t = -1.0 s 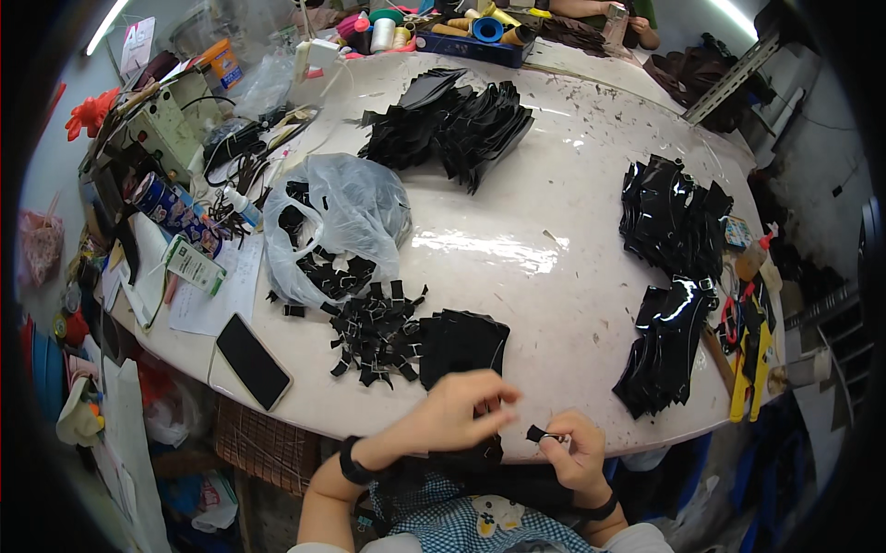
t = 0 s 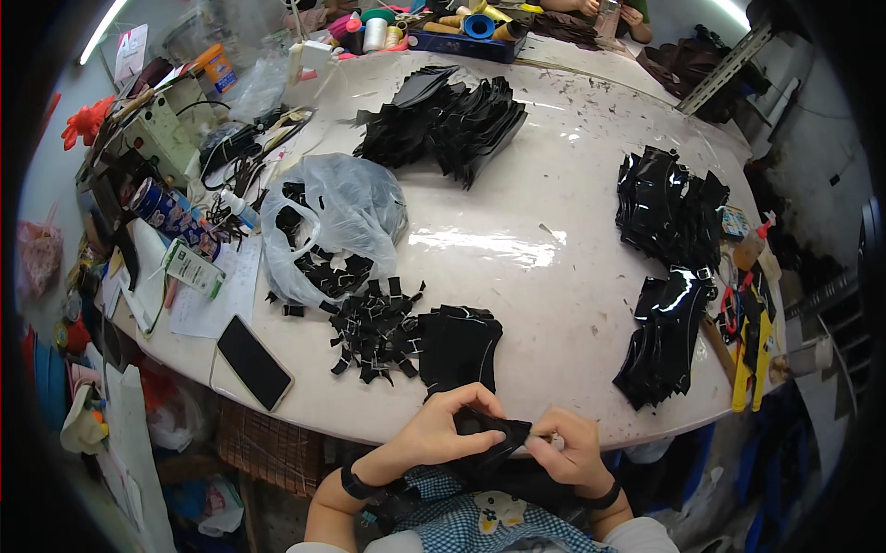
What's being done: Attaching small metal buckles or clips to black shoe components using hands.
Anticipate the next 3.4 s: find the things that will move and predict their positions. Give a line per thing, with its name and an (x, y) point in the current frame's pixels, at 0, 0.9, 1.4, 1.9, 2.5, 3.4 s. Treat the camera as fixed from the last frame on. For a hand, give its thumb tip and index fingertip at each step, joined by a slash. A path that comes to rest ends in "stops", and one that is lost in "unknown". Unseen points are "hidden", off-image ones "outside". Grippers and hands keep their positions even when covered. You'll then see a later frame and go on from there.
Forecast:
small black strap with metal buckle: (534, 438) (528, 436) (530, 432) (519, 427) (524, 434) (525, 438)
black shoe upper piece: (496, 445) (491, 450) (491, 451) (492, 444) (505, 463) (509, 467)
left hand: (500, 438)/(497, 417) (496, 441)/(491, 419) (497, 441)/(493, 420) (500, 439)/(491, 417) (508, 456)/(509, 443) (508, 438)/(511, 427)
right hand: (531, 442)/(536, 441) (517, 441)/(526, 438) (516, 439)/(522, 439) (514, 433)/(524, 426) (516, 437)/(524, 425) (521, 445)/(524, 432)

